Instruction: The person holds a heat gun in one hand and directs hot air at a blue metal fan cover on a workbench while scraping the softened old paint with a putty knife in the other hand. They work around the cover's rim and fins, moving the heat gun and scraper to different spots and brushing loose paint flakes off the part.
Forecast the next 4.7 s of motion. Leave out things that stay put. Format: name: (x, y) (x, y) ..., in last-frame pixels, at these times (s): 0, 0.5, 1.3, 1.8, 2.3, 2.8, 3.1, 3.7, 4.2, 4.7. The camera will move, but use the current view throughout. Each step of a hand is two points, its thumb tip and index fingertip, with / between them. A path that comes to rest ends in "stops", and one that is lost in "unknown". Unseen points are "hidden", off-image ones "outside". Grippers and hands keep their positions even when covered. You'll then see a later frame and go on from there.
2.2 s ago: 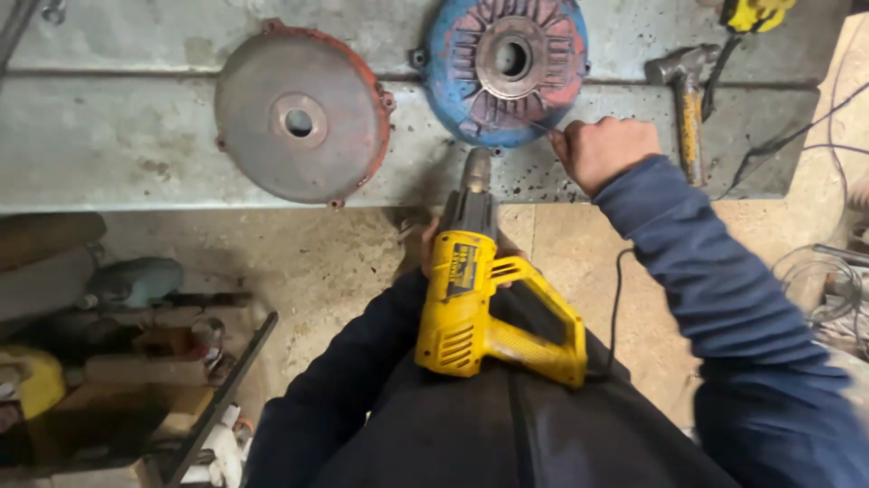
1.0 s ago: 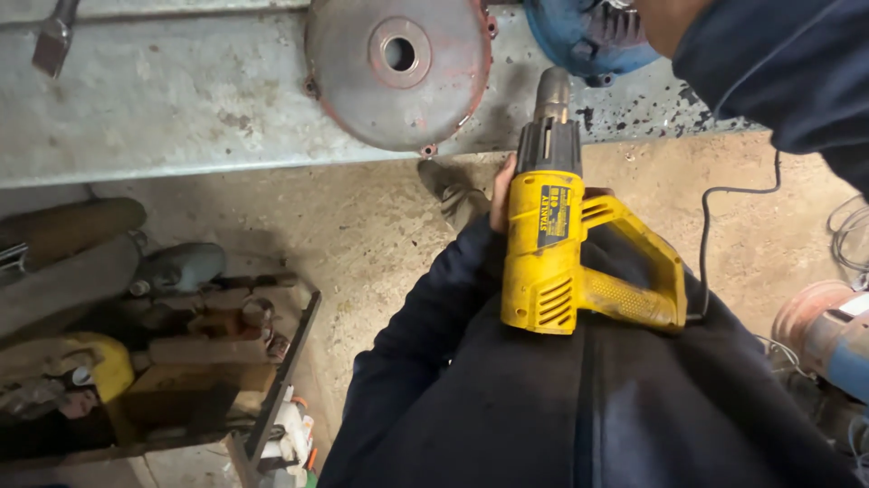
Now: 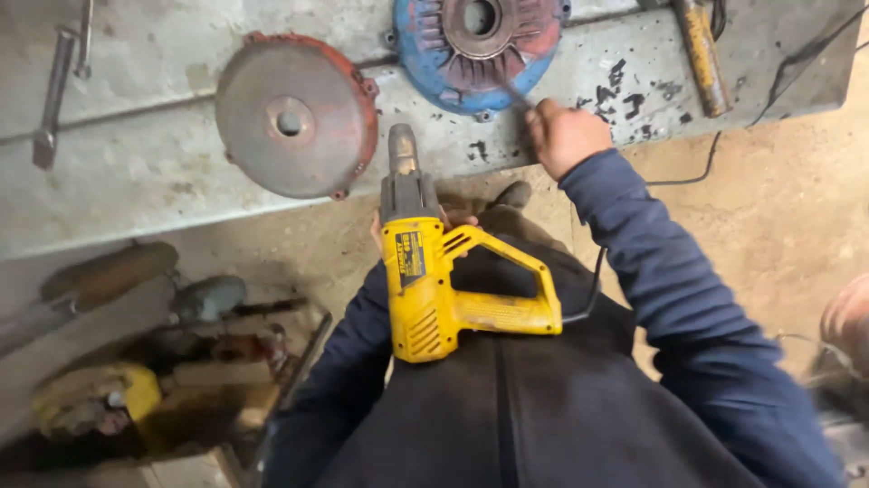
yellow heat gun: (417, 271) (465, 283) (450, 288) (390, 235) (363, 232) (450, 250) (436, 211) (396, 163) (395, 142) (389, 133)
dark-handled scraping knife: (521, 102) (514, 118) (517, 117) (541, 64) (543, 96) (606, 17) (575, 20) (550, 36) (545, 31) (556, 55)
left hand: (392, 201)/(461, 217) (410, 219)/(488, 228) (393, 222)/(463, 224) (352, 141)/(423, 181) (376, 166)/(430, 213) (412, 171)/(485, 200) (403, 130)/(480, 163) (406, 81)/(466, 132) (419, 70)/(472, 125) (413, 62)/(469, 113)
right hand: (525, 123)/(538, 126) (530, 116)/(535, 119) (528, 115)/(530, 114) (540, 67)/(549, 81) (564, 96)/(576, 103) (596, 40)/(608, 57) (579, 24)/(588, 42) (544, 54)/(553, 77) (540, 42)/(558, 70) (548, 54)/(558, 81)

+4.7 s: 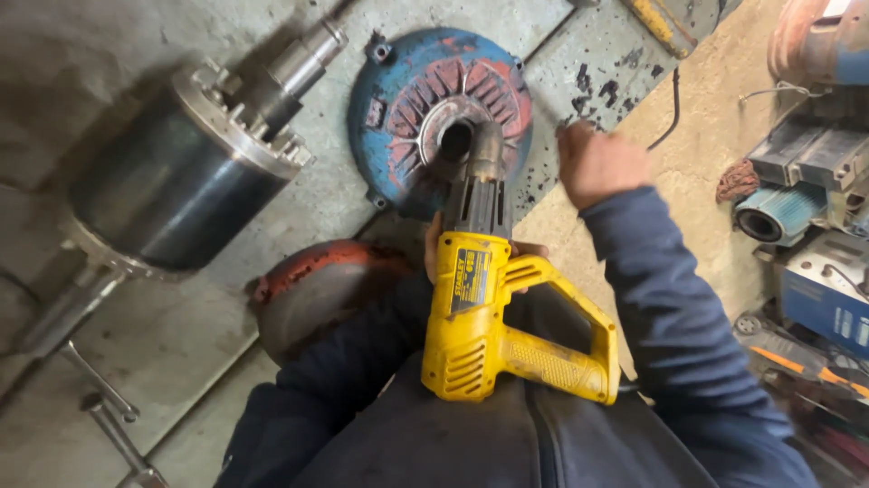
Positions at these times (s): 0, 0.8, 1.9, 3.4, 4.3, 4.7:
yellow heat gun: (467, 298) (472, 300) (475, 300) (452, 266) (443, 272) (441, 269)
dark-handled scraping knife: (559, 130) (513, 87) (516, 97) (535, 94) (519, 75) (487, 88)
left hand: (427, 210)/(523, 238) (437, 211)/(528, 242) (432, 213)/(515, 249) (397, 168)/(501, 187) (402, 170)/(511, 198) (398, 170)/(507, 196)
right hand: (554, 137)/(572, 149) (545, 82)/(586, 65) (530, 88)/(547, 94) (548, 122)/(545, 79) (510, 121)/(511, 79) (506, 117)/(508, 74)

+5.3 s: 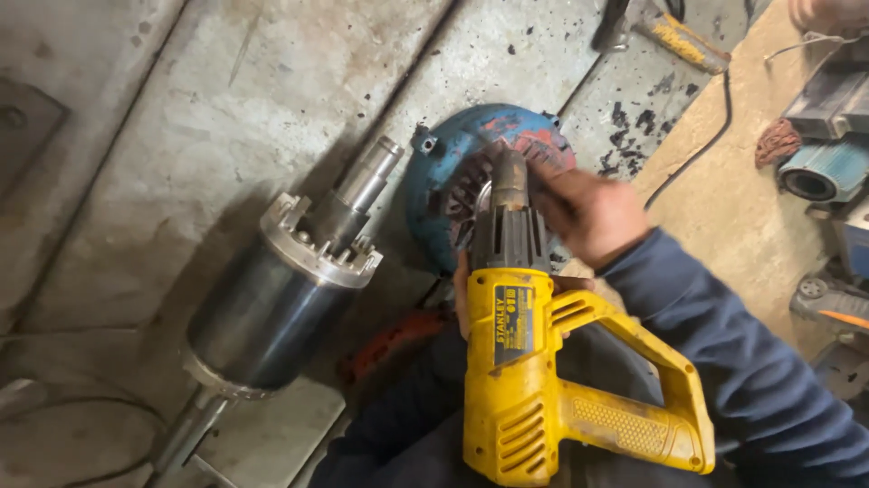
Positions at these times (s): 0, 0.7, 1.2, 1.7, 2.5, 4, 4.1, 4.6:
yellow heat gun: (511, 344) (503, 344) (501, 347) (516, 347) (496, 345) (575, 345) (566, 345) (547, 336)
dark-handled scraping knife: (538, 176) (571, 164) (561, 165) (549, 140) (569, 129) (576, 120) (579, 164) (619, 89)
left hand: (444, 242)/(542, 263) (395, 259)/(466, 280) (400, 263)/(467, 284) (396, 254)/(458, 270) (390, 303)/(461, 320) (533, 321)/(595, 307) (519, 322)/(581, 312) (530, 314)/(589, 311)
right hand: (555, 189)/(551, 150) (562, 194)/(568, 180) (560, 192)/(566, 177) (565, 157)/(567, 135) (580, 156)/(571, 140) (600, 137)/(591, 119) (600, 145)/(591, 126) (626, 109)/(639, 93)

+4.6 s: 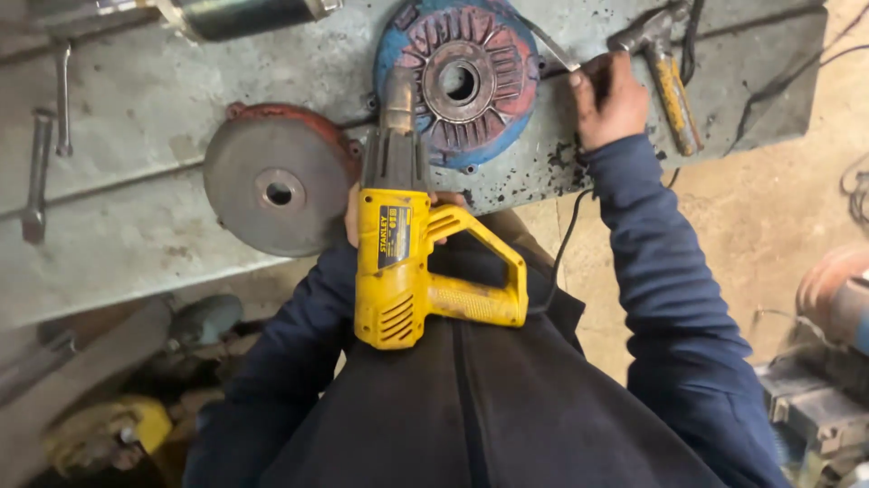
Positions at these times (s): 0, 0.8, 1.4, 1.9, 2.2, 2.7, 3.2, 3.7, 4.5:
yellow heat gun: (391, 252) (550, 276) (535, 279) (540, 285) (543, 284) (548, 285) (551, 281) (546, 285) (528, 290)
dark-handled scraping knife: (568, 62) (555, 98) (545, 125) (535, 84) (516, 83) (532, 35) (514, 60) (512, 76) (513, 110)
left hand: (393, 229)/(437, 253) (506, 214)/(561, 212) (491, 222)/(547, 216) (493, 229)/(549, 223) (494, 227)/(548, 221) (503, 226)/(545, 217) (510, 226)/(552, 217) (518, 234)/(550, 223) (478, 233)/(528, 223)
right hand: (564, 85)/(581, 80) (576, 96)/(565, 81) (562, 129)/(546, 112) (547, 87)/(560, 66) (525, 82)/(547, 57) (543, 47)/(560, 19) (529, 64)/(549, 25) (523, 92)/(546, 52) (511, 127)/(536, 106)

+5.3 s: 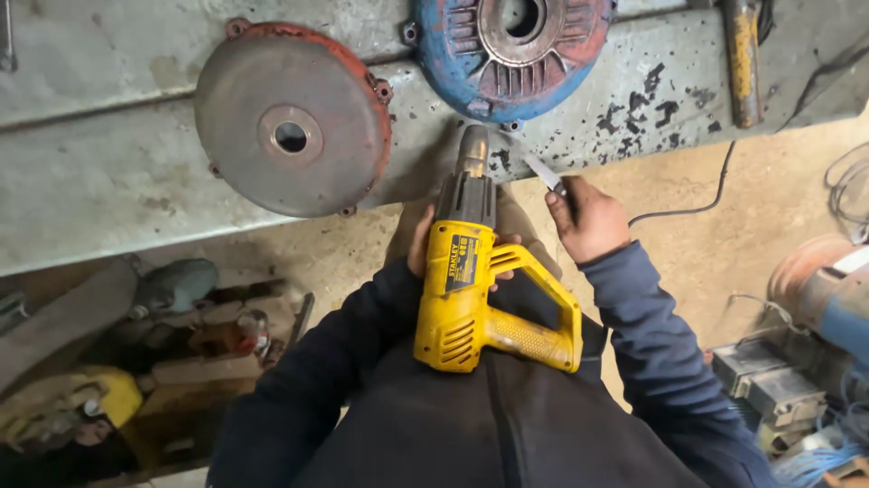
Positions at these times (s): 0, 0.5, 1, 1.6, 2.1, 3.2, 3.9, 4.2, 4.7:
yellow heat gun: (456, 279) (431, 278) (437, 270) (404, 263) (360, 238) (359, 221) stops
dark-handled scraping knife: (550, 179) (523, 149) (536, 174) (523, 193) (486, 179) (487, 164) (495, 148) (505, 148) (510, 153)
left hand: (426, 202)/(504, 231) (409, 204)/(479, 237) (408, 196)/(476, 231) (397, 176)/(456, 234) (374, 151)/(418, 222) (380, 134)/(415, 207) stops
right hand: (544, 196)/(560, 193) (524, 161)/(542, 152) (538, 183)/(537, 192) (516, 214)/(528, 202) (486, 202)/(494, 177) (479, 193)/(488, 164) (505, 180)/(509, 158) stops

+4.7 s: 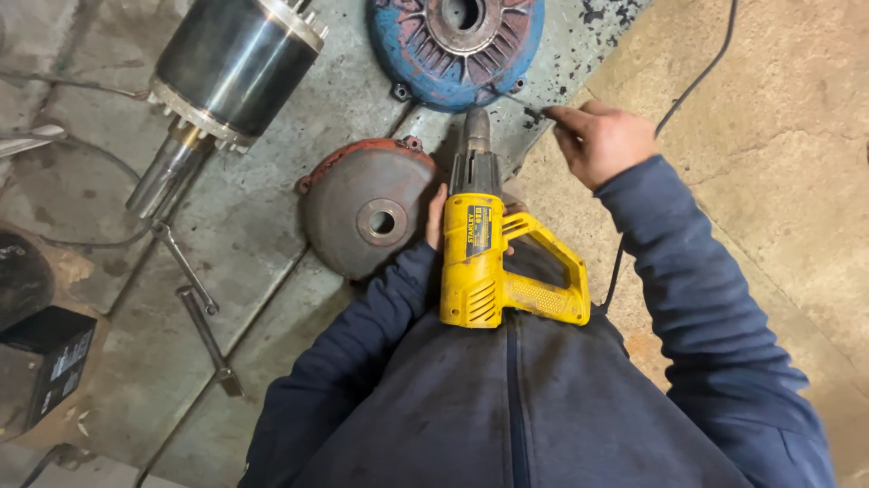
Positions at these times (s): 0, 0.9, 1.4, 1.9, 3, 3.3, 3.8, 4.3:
dark-handled scraping knife: (540, 111) (526, 138) (523, 142) (518, 152) (542, 140) (532, 145) (533, 135) (532, 145)
right hand: (553, 133)/(545, 117) (540, 156)/(534, 133) (533, 163)/(528, 137) (528, 164)/(522, 138) (541, 162)/(537, 134) (537, 166)/(533, 138) (547, 168)/(539, 140) (536, 165)/(540, 132)

